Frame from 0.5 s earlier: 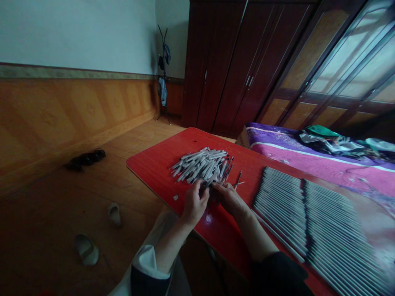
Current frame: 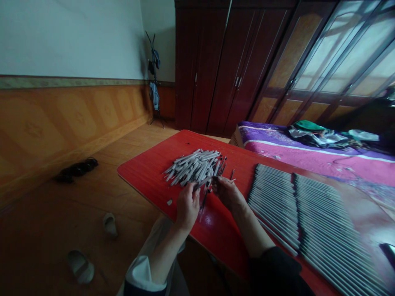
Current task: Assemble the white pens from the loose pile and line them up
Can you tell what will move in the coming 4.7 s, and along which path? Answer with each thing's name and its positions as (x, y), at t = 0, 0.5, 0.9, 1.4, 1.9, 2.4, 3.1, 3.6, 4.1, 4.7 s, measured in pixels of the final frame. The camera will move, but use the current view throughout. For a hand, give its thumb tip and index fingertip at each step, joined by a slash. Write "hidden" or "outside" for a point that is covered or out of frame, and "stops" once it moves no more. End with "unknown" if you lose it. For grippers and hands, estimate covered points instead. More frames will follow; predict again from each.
right hand: (218, 178)/(214, 180) (215, 178)/(212, 181) (214, 179)/(211, 181) (212, 181)/(210, 180) (213, 182)/(211, 181) (210, 182)/(209, 180) stops

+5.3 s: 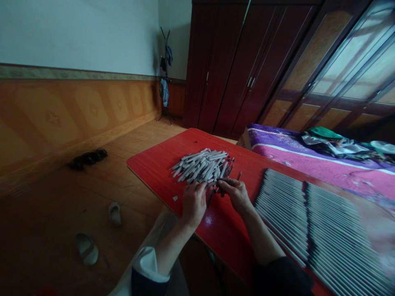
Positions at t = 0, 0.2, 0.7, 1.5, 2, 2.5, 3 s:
white pen: (207, 184) (207, 184) (197, 185) (187, 181) (197, 185) stops
left hand: (205, 189)/(208, 184) (204, 188)/(208, 184) (197, 185)/(199, 182) (187, 177)/(187, 178) (191, 178)/(191, 179) (194, 179)/(195, 180) (196, 180)/(197, 183)
right hand: (219, 181)/(217, 181) (221, 178)/(217, 182) (215, 176)/(216, 173) (223, 189)/(222, 187) (216, 193)/(215, 190) (211, 195)/(209, 191) (211, 195)/(206, 194)

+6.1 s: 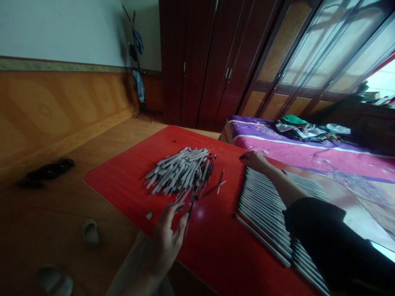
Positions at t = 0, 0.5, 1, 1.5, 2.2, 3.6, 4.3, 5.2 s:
white pen: hidden hidden hidden (177, 204) (167, 191) (158, 200) (161, 201) (156, 197)
thin pen refill: hidden hidden (205, 188) (198, 200) (199, 198) (184, 199) hidden hidden
left hand: (183, 214)/(184, 206) (179, 215)/(183, 209) (189, 219)/(185, 199) (176, 208)/(177, 206) (172, 198)/(174, 192) (166, 199)/(168, 197) (163, 201)/(167, 197) (156, 196)/(159, 194)
right hand: (238, 164)/(235, 162) (214, 191)/(210, 193) (213, 192)/(209, 194) (199, 202)/(199, 204) (199, 199)/(200, 201) (216, 189)/(196, 193) (194, 197)/(191, 193) (187, 191)/(187, 193)

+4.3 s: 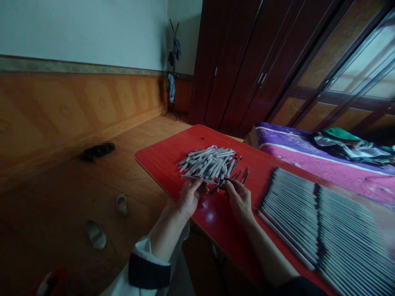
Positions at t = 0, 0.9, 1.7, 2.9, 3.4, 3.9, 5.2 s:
left hand: (202, 179)/(204, 178) (196, 175)/(197, 175) (203, 178)/(203, 174) (207, 179)/(207, 178) stops
right hand: (226, 182)/(221, 181) (217, 180)/(216, 182) (219, 182)/(216, 179) (219, 183)/(216, 179) (219, 184)/(216, 186) (220, 182)/(217, 190) (219, 183)/(220, 197)

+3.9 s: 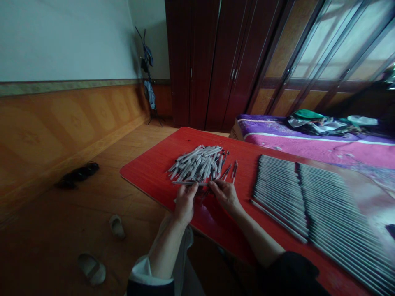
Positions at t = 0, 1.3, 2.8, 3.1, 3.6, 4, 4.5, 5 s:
white pen: hidden hidden (195, 174) (196, 174) (195, 173) (196, 174) (218, 183) (223, 185)
left hand: (197, 182)/(197, 180) (198, 182)/(198, 180) (202, 185)/(205, 185) (202, 185)/(205, 189) (201, 185)/(205, 186) (202, 185)/(207, 184) (212, 195)/(217, 186) (213, 196)/(218, 190)
right hand: (209, 182)/(209, 190) (208, 183)/(213, 196) (216, 174)/(214, 174) (215, 174)/(215, 174) (215, 172)/(216, 172) (221, 164)/(219, 167) (244, 166)/(241, 169) (242, 171)/(238, 174)

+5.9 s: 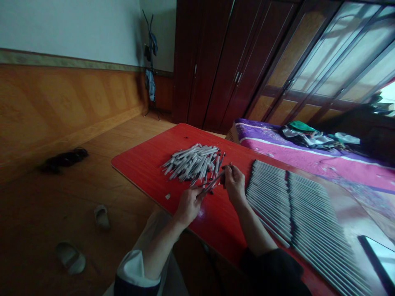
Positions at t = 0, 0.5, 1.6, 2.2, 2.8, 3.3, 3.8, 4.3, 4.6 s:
white pen: (211, 184) (210, 184) (206, 183) (206, 176) (202, 172) (206, 184) (214, 182) (258, 165) (262, 209)
left hand: (206, 192)/(212, 189) (207, 191)/(211, 189) (205, 190)/(210, 188) (204, 186)/(208, 187) (202, 185)/(204, 186) (206, 190)/(209, 188) (193, 179)/(199, 183) (198, 179)/(199, 180) (199, 180)/(201, 181)
right hand: (226, 166)/(222, 171) (224, 164)/(222, 170) (221, 163)/(217, 173) (210, 170)/(208, 175) (205, 175)/(202, 176) (212, 184)/(211, 185) (222, 181)/(219, 183) (266, 170)/(261, 168) (272, 209)/(268, 211)

